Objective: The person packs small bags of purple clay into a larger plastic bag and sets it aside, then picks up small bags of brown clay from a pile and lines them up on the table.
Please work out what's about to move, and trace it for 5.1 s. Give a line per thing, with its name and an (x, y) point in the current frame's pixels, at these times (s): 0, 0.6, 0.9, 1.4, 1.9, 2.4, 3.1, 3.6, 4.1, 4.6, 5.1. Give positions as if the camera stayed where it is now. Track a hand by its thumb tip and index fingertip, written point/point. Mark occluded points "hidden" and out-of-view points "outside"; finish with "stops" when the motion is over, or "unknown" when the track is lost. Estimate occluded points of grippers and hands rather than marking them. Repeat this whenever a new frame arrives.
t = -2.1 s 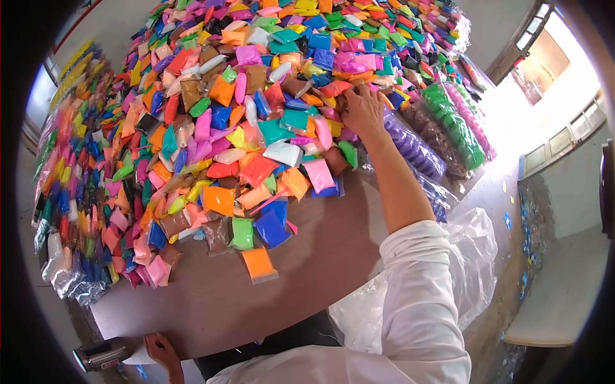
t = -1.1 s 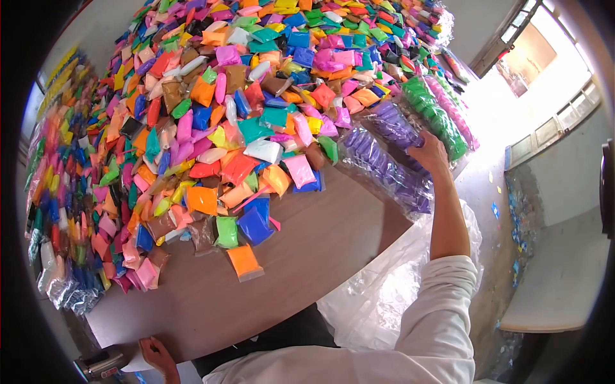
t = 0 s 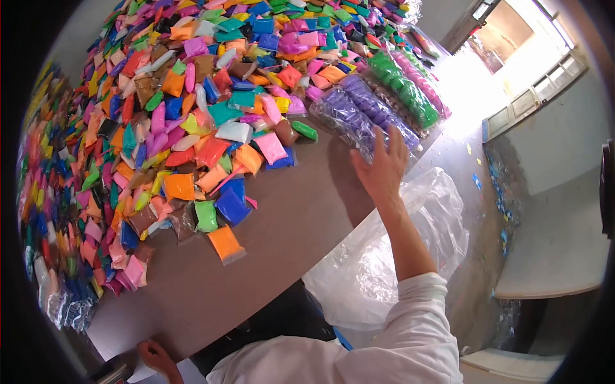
large bag of purple clay packets: (354, 127) (364, 134) stops
small bag of brown clay: (285, 132) (285, 132) (285, 132) (285, 132) (285, 132) (285, 132) (288, 130) (211, 217) (164, 321) (163, 329) (165, 327)
left hand: (147, 341)/(150, 347) (147, 339)/(152, 348) (147, 340)/(152, 348) (148, 340)/(153, 348) (149, 341)/(153, 348) (149, 341)/(153, 350) (152, 343)/(155, 350) (150, 342)/(153, 350) (171, 340)/(174, 336) (169, 344)/(179, 342) (168, 343)/(179, 344)
right hand: (357, 152)/(382, 126) (403, 172)/(418, 165) (416, 181)/(417, 175) (334, 127)/(333, 122) (241, 60)/(263, 58) (170, 113)/(171, 87) (282, 133)/(286, 128) (205, 218)/(215, 213) (163, 335)/(155, 315) (158, 337)/(159, 333) (163, 332)/(164, 328)

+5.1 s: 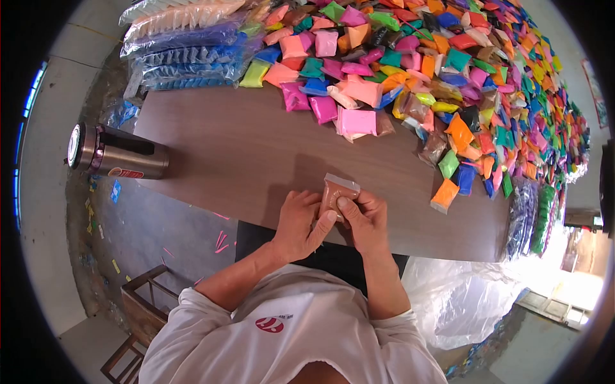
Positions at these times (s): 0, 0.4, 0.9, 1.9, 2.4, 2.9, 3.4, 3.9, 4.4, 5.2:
small bag of brown clay: (337, 196) (338, 160) (254, 146) stops
small bag of brown clay: (383, 123) (383, 123) (383, 123) (387, 125) (377, 180) (345, 207) (288, 151) stops
small bag of brown clay: hidden hidden hidden hidden hidden hidden hidden hidden (441, 131) (404, 161)
left hand: (337, 215)/(323, 222) (337, 219)/(331, 218) (329, 222)/(332, 212) (337, 217)/(332, 219) (340, 218)/(331, 217) (336, 219)/(331, 218) (336, 223)/(332, 221) (336, 221)/(333, 219) (340, 217)/(335, 219) (338, 217)/(329, 220)
right hand: (342, 200)/(336, 196) (337, 159)/(337, 154) (252, 139)/(258, 130) (386, 124)/(397, 124) (373, 195)/(375, 189) (344, 213)/(343, 203) (287, 154)/(300, 153) (303, 147)/(313, 128) (435, 136)/(447, 132) (408, 172)/(402, 149)

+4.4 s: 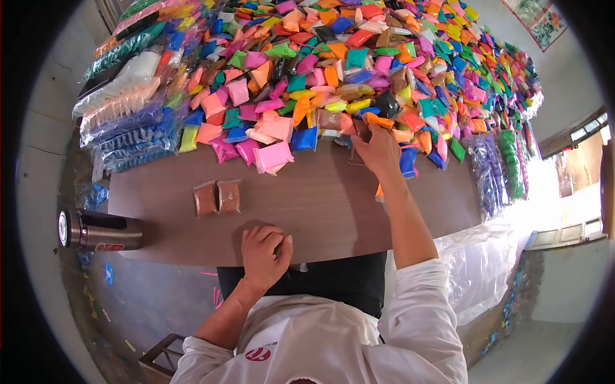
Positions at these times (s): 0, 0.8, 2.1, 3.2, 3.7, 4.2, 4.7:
small bag of brown clay: (360, 130) (335, 166) (290, 232) (274, 196) (262, 201) stops
small bag of brown clay: (329, 120) (329, 120) (329, 120) (329, 120) (329, 120) (326, 116) (324, 181)
right hand: (357, 136)/(369, 127) (329, 179)/(318, 161) (284, 241)/(281, 226) (253, 195)/(258, 185) (260, 191)/(267, 179) (328, 123)/(332, 105) (317, 188)/(321, 180)

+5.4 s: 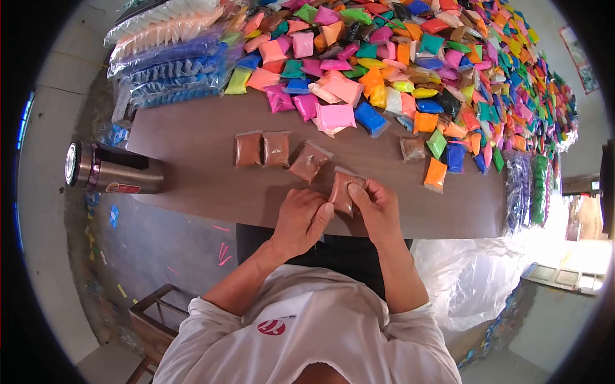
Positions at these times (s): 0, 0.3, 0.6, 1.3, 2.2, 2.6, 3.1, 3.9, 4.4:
small bag of brown clay: (276, 149) (276, 149) (276, 149) (255, 140) stops
small bag of brown clay: (346, 191) (343, 178) (341, 172) hidden (307, 156) stops
small bag of brown clay: hidden hidden hidden (256, 17) (272, 24) (277, 28) (278, 28) (339, 201) (336, 206)
right hand: (351, 187)/(348, 192) (348, 171)/(354, 168) (339, 178)/(349, 157) (269, 166)/(255, 141) (274, 18)/(278, 18) (302, 24)/(303, 22) (274, 32)/(280, 28) (341, 209)/(337, 196) (356, 181)/(352, 175)

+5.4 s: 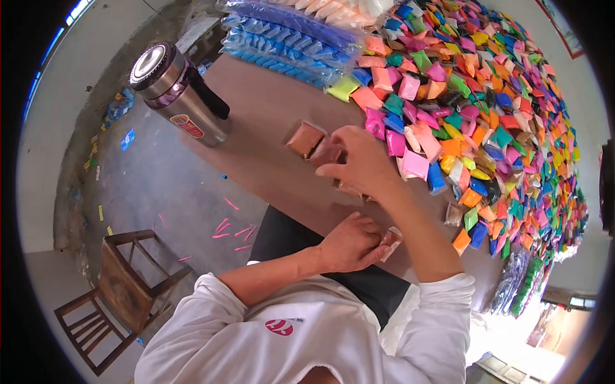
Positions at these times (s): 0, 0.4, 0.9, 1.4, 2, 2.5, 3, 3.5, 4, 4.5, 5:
small bag of brown clay: (388, 244) (391, 243) (391, 243) (391, 243) (391, 243) (391, 238) (400, 201) (391, 195) stops
small bag of pink clay: (415, 165) (415, 165) (415, 165) (419, 188) (426, 173) stops
right hand: (326, 172)/(338, 142) (352, 191)/(363, 167) (378, 197)/(390, 178) (418, 209)/(428, 203) (434, 192)/(446, 182) (387, 254)/(386, 245) (399, 210)/(402, 213) (393, 207)/(404, 205) (416, 200)/(416, 201) (462, 177)/(458, 180) (458, 201)/(458, 203)

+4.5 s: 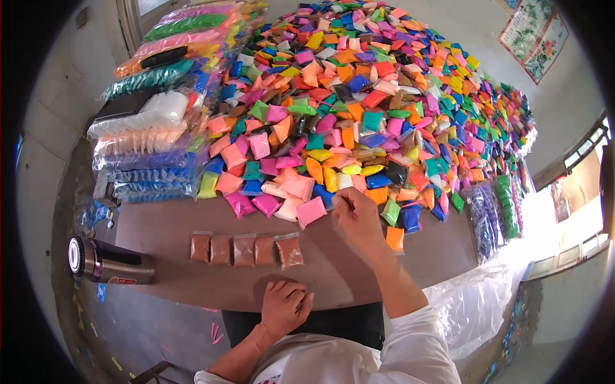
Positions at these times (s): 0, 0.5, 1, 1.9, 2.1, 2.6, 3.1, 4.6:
right hand: (335, 197)/(336, 200) (353, 216)/(356, 217) (377, 240)/(379, 239) (357, 126)/(367, 119) (358, 124)/(365, 109) (354, 138)/(356, 124) (351, 133)/(353, 127) (301, 108)/(309, 106)

